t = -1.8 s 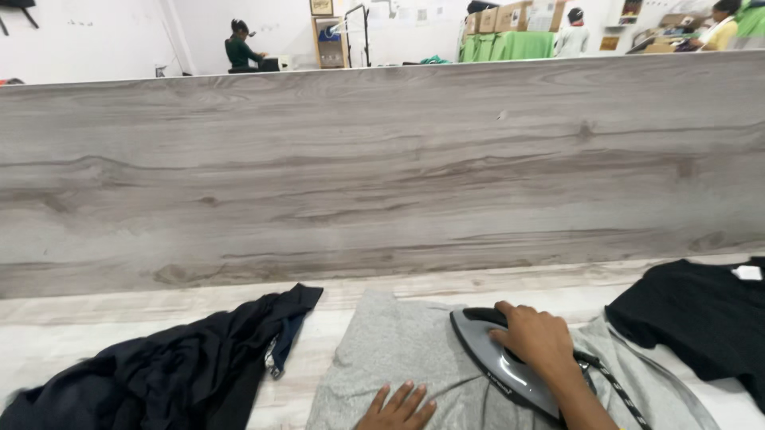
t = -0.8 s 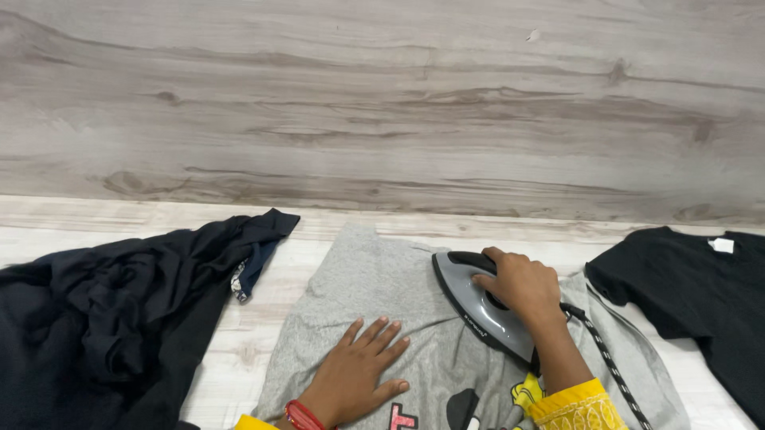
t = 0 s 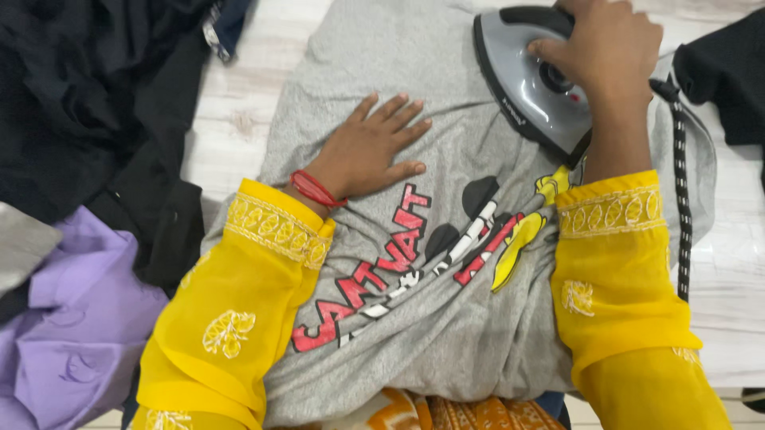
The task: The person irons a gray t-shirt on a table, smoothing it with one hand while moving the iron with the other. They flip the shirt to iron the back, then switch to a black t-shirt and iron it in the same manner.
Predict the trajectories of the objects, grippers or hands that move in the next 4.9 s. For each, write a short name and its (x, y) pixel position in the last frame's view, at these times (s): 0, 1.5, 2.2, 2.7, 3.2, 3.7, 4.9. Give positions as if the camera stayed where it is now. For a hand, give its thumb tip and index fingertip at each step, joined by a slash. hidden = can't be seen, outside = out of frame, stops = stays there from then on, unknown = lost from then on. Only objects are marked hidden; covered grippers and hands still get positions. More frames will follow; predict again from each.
gray and black iron: (550, 81) (475, 57) (435, 64) (446, 49) (444, 45) (448, 49) (624, 94)
left hand: (420, 168)/(427, 119) (408, 193)/(418, 140) (394, 190)/(404, 138) (397, 190)/(406, 138) (397, 190)/(405, 138) (396, 177)/(395, 122) (400, 171)/(392, 115)
right hand: (537, 54)/(563, 12) (465, 34)/(482, 3) (402, 57)/(406, 12) (405, 8)/outside (409, 15)/outside (417, 39)/outside (635, 55)/(662, 48)

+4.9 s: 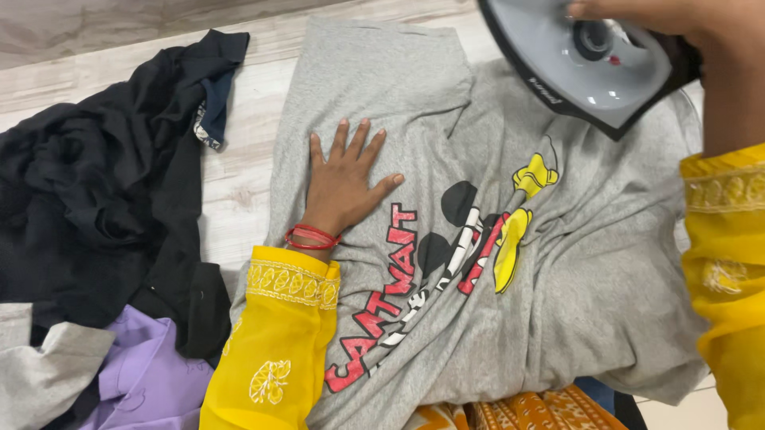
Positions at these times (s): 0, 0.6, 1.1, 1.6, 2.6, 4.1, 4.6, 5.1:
gray and black iron: (588, 54) outside (745, 54) stops
gray Mickey Mouse t-shirt: (460, 227) (454, 219) (451, 202) (443, 202) (441, 211) (414, 43) (420, 48) (418, 50)
left hand: (400, 181)/(379, 132) (381, 151)/(360, 105) (347, 115)/(324, 90) (349, 121)/(329, 93) (316, 132)/(293, 95) (339, 142)/(332, 133) (365, 125)/(354, 105) (373, 138)/(368, 131)
right hand: (588, 17)/(612, 3) (683, 109)/(722, 63) (559, 84)/(569, 53) (538, 81)/(555, 47) (563, 110)/(575, 66) (511, 89)/(512, 65) (496, 94)/(503, 74) (526, 80)/(541, 53)

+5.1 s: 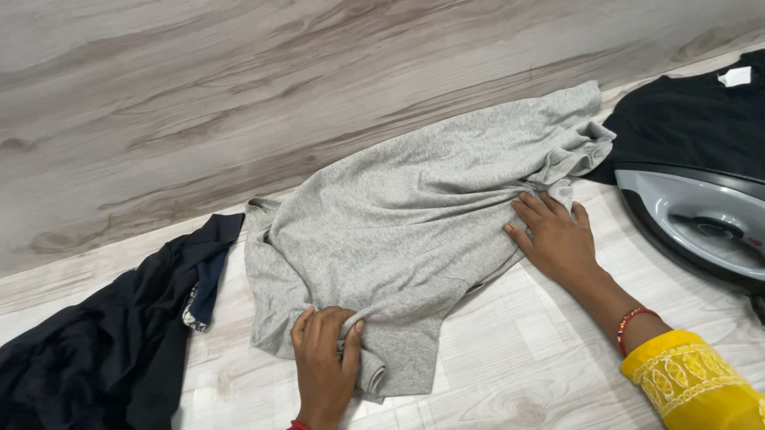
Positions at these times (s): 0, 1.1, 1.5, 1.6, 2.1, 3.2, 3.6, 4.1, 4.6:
gray and black iron: (703, 227) (703, 227) (703, 227) (703, 227) (703, 227) (703, 227) (703, 227) (703, 227) (751, 210)
gray Mickey Mouse t-shirt: (394, 227) (403, 240) (404, 263) (412, 262) (402, 262) (420, 291) (410, 297) stops
left hand: (358, 325)/(352, 316) (295, 313)/(298, 332) (388, 351)/(375, 353) (471, 424)/(437, 403) (386, 358)/(386, 344) (458, 344)/(440, 297) (470, 344)/(447, 300) (454, 344)/(433, 297) (446, 338)/(424, 291)
right hand: (507, 231)/(516, 203) (458, 325)/(455, 321) (477, 285)/(474, 290) (470, 301)/(469, 301) (447, 367)/(451, 342) (471, 329)/(484, 321) (482, 327)/(495, 317) (518, 262)/(526, 252) (660, 221)/(690, 195)

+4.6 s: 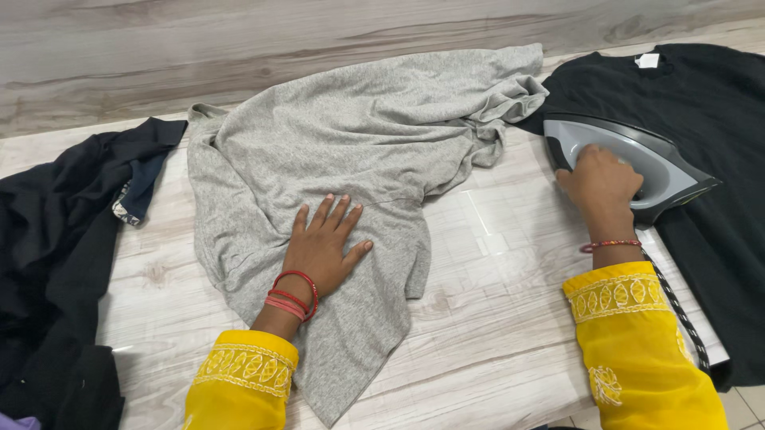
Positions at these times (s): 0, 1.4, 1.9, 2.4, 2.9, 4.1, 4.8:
gray and black iron: (622, 167) (305, 211) (296, 208) (237, 228) (214, 248) (230, 268) (250, 262)
gray Mickey Mouse t-shirt: (335, 179) (331, 167) (300, 176) (300, 176) (300, 176) (300, 176) (308, 200)
left hand: (370, 245)/(358, 204) (281, 207)/(278, 175) (298, 261)/(294, 222) (253, 253)/(266, 229) (231, 239)/(242, 219) (267, 256)/(254, 217) (338, 327)/(331, 263)
right hand: (562, 176)/(588, 158) (358, 206)/(346, 195) (364, 206)/(347, 176) (306, 224)/(308, 191) (276, 250)/(276, 213) (350, 247)/(339, 215) (395, 245)/(369, 193)

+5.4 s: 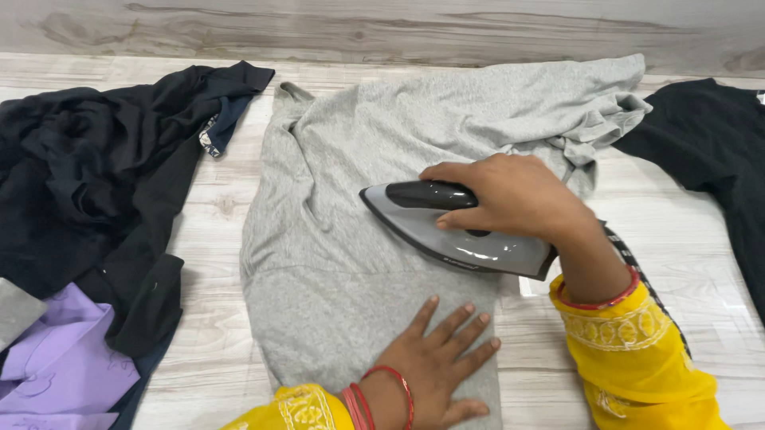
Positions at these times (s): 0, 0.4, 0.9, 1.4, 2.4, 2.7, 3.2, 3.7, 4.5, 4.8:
gray and black iron: (464, 227) (439, 225) (432, 210) (413, 216) (411, 213) (410, 212) (405, 200) stops
gray Mickey Mouse t-shirt: (388, 221) (383, 240) (383, 224) (378, 216) (388, 203) stops
left hand: (480, 413)/(493, 342) (359, 212)/(356, 188) (327, 198)/(326, 166) (284, 180)/(285, 158) (284, 180)/(283, 157) (287, 182)/(285, 155) stops
right hand: (446, 228)/(428, 170) (402, 202)/(409, 166) (398, 185)/(409, 153) (394, 218)/(376, 181) (387, 214)/(372, 176) (386, 214)/(373, 178) (369, 186)/(379, 151) (371, 186)/(377, 152) (371, 187)/(383, 155) (369, 185)/(388, 157)

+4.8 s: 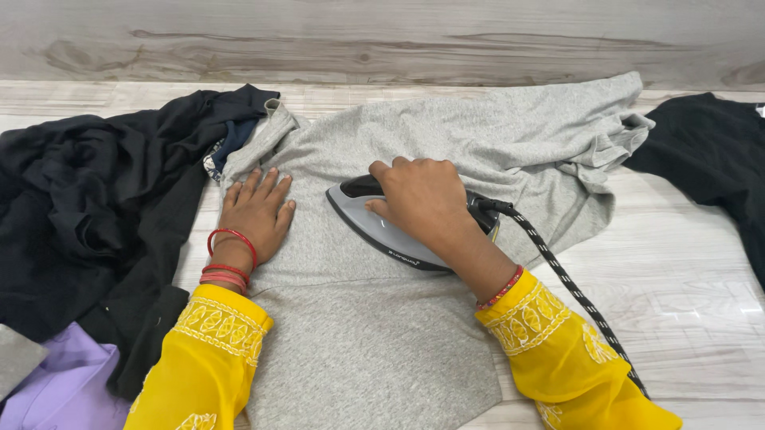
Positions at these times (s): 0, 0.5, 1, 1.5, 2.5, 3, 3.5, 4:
gray and black iron: (406, 221) (413, 224) (381, 224) (344, 218) (495, 219) (598, 204) (724, 179) (690, 183)
gray Mickey Mouse t-shirt: (385, 233) (385, 233) (385, 233) (385, 233) (385, 233) (385, 233) (367, 195) (379, 188)
left hand: (291, 206)/(287, 176) (292, 205)/(287, 175) (274, 184)/(282, 171) (247, 179)/(262, 167) (402, 207)/(399, 175) (394, 208)/(391, 174) (352, 192)/(343, 164) (457, 221)/(454, 181)
right hand: (368, 209)/(386, 181) (379, 223)/(375, 184) (350, 218)/(346, 179) (309, 211)/(304, 173) (464, 216)/(461, 177) (568, 185)/(586, 152) (634, 164)/(666, 143) (563, 171)/(589, 135)

